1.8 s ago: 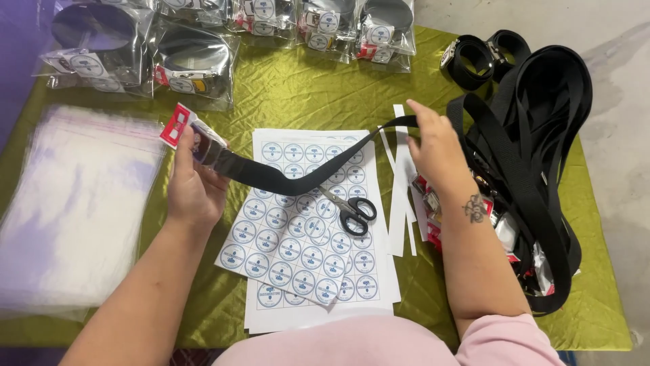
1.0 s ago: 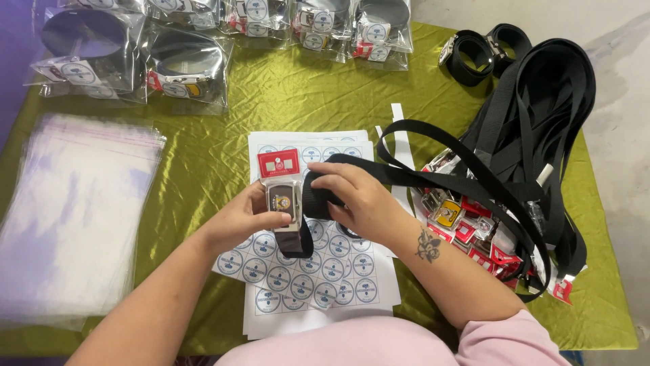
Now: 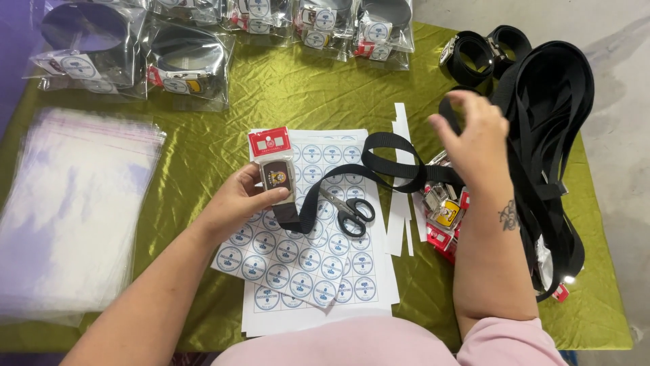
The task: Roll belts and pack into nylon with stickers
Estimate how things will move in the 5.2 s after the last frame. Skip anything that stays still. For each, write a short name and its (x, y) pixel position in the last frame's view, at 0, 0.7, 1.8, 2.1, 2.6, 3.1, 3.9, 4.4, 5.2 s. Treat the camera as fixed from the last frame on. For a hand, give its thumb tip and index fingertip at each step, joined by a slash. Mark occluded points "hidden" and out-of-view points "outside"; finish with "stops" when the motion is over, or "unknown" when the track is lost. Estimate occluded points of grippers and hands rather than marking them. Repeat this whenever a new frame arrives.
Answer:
black belt with red-tagged buckle: (317, 188) (306, 204) (307, 199) (283, 163) (269, 196) (310, 221) (299, 183) (288, 159) (322, 180)
left hand: (290, 193)/(286, 174) (281, 190)/(266, 145) (295, 199)/(290, 200) (169, 171)/(189, 174) (117, 171)/(154, 180) (292, 199)/(277, 198) (294, 189)/(292, 180) (294, 201)/(296, 193) (279, 181)/(258, 176)
right hand: (430, 118)/(447, 99) (317, 196)/(318, 192) (333, 197)/(338, 190) (395, 153)/(401, 147) (434, 131)/(422, 127) (410, 159)/(404, 156) (334, 96)/(343, 88) (324, 202)/(320, 193) (393, 157)/(391, 161)

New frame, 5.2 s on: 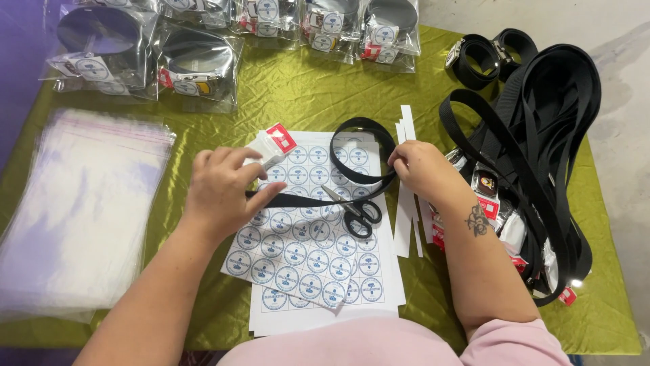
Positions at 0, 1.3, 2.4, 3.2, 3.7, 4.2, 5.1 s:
black belt with red-tagged buckle: (325, 183) (293, 165) (306, 167) (299, 148) (300, 136) (293, 156) (302, 146)
left hand: (283, 184)/(262, 180) (250, 177)/(261, 159) (252, 170)/(238, 177) (267, 177)/(272, 153) (266, 176)/(274, 146) (267, 172)/(278, 156) (202, 166)/(186, 143)
right hand: (396, 161)/(394, 165) (289, 205)/(290, 195) (345, 173)/(344, 175) (301, 131)/(297, 116) (314, 172)/(304, 167) (280, 135)/(282, 126) (299, 214)/(288, 162)

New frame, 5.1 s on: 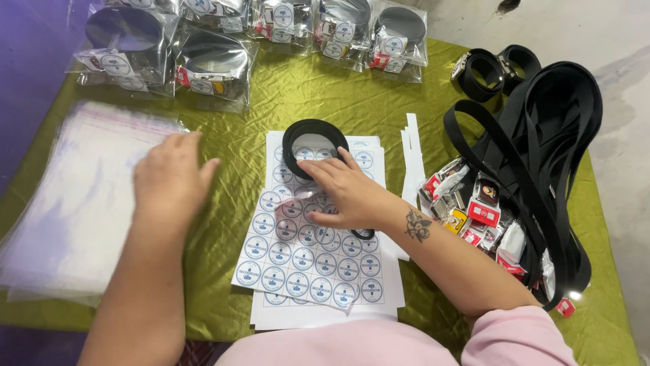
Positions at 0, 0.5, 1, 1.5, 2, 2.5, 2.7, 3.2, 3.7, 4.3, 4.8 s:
black belt with red-tagged buckle: (314, 150) (319, 152) (352, 173) (346, 165) (340, 164) (342, 162) (341, 163) (358, 168) (374, 151) (372, 156) (359, 161)
clear plastic bag: hidden (95, 206) (90, 204) (227, 167) (221, 170) (252, 158) (252, 154) (248, 156) (253, 161) (269, 154) (291, 145)
left hand: (216, 165)/(201, 142) (170, 203)/(158, 201) (161, 188)/(156, 191) (253, 212)/(254, 210) (281, 205)/(285, 193) (293, 177)/(280, 190) (289, 175)/(270, 193) (284, 171)/(264, 187) (333, 225)/(331, 189) (311, 226)/(316, 230) (295, 192)/(313, 192)
right hand: (307, 216)/(299, 165) (319, 182)/(315, 166) (351, 204)/(350, 186) (347, 197)/(345, 178) (341, 193)/(347, 180) (344, 189)/(353, 175) (347, 185)/(356, 174) (364, 195)/(376, 185) (375, 170)/(380, 168) (375, 173)/(380, 172) (359, 177)/(366, 174)

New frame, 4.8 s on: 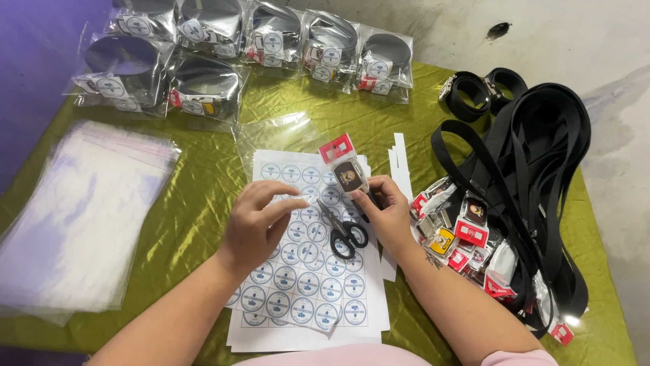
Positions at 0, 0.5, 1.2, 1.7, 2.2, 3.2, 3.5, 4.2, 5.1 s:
black belt with red-tagged buckle: (351, 177) (354, 174) (356, 174) (373, 184) (324, 215) (335, 208) (320, 197) (305, 217) (309, 215)
clear plastic bag: (284, 161) (280, 158) (280, 157) (293, 146) (287, 139) (284, 163) (300, 169) (283, 185) (291, 195)
left hand: (288, 205)/(305, 205) (279, 199)/(290, 195) (277, 196)/(299, 187) (286, 200)/(291, 170) (286, 205)/(292, 176) (300, 213)/(325, 191) (320, 237)/(354, 221) (300, 209)/(295, 172) (298, 235)/(300, 175)
right hand: (352, 192)/(359, 189) (357, 188)/(363, 185) (359, 189)/(367, 186) (367, 209)/(381, 203) (331, 242)/(346, 230) (343, 209)/(345, 215) (345, 209)/(341, 211) (315, 246)/(320, 232) (324, 242)/(325, 224)

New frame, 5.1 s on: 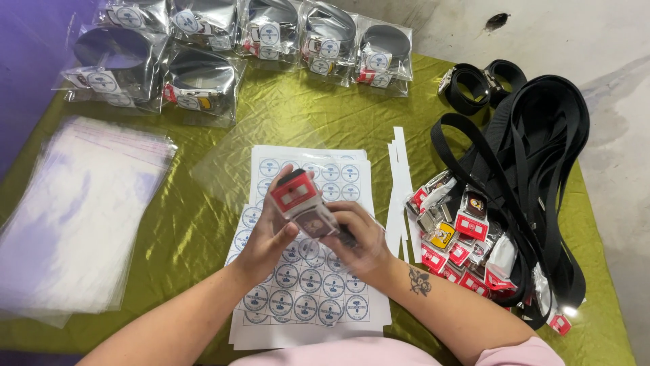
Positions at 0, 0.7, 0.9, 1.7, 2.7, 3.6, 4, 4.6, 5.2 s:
black belt with red-tagged buckle: (309, 208) (306, 201) (305, 199) (294, 184) (312, 187) (311, 190) (306, 194) (317, 176) (318, 145)
clear plastic bag: (289, 188) (302, 188) (302, 188) (308, 195) (324, 200) (328, 202) (328, 207) (331, 190) (338, 150)
left hand: (298, 229)/(298, 168) (314, 203)/(296, 169) (329, 209)/(318, 180) (297, 205)/(299, 184) (263, 193)/(329, 198) (259, 161)/(276, 169) (287, 194)/(297, 190) (290, 181)/(276, 151) (309, 207)/(303, 174)
right hand: (324, 236)/(325, 218) (319, 229)/(321, 214) (316, 231)/(320, 214) (330, 224)/(326, 202) (333, 226)/(328, 208) (334, 217)/(325, 204) (329, 218)/(316, 206) (340, 198)/(334, 191) (419, 164)/(401, 156)

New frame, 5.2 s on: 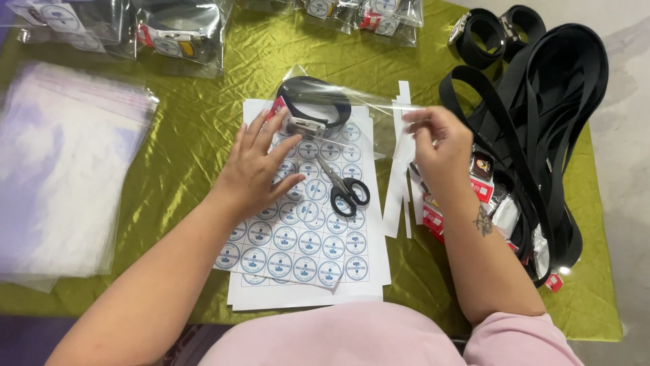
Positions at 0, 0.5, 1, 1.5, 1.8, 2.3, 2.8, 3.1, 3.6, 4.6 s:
black-handled scissors: (342, 187) (351, 185) (348, 181) (351, 177) (345, 183) (356, 197) (349, 194) (327, 220) stops
small piece with two round stickers: (310, 201) (310, 201) (310, 201) (305, 186) (300, 190) (323, 208) (296, 166) (295, 172) (310, 186) (309, 186)
left hand: (304, 176)/(297, 139) (318, 219)/(304, 176) (309, 220)/(298, 169) (299, 214)/(301, 181) (295, 199)/(297, 186) (324, 211)/(325, 209) (298, 177)/(298, 181) (298, 184)/(290, 187) (312, 197)/(307, 200) (312, 197)/(307, 200)
right hand: (425, 129)/(406, 120) (361, 203)/(365, 188) (360, 202)/(362, 186) (351, 200)/(349, 180) (350, 202)/(347, 181) (341, 213)/(353, 195) (353, 224)/(350, 212) (343, 257)/(323, 240) (336, 259)/(325, 241) (329, 250)/(328, 242)

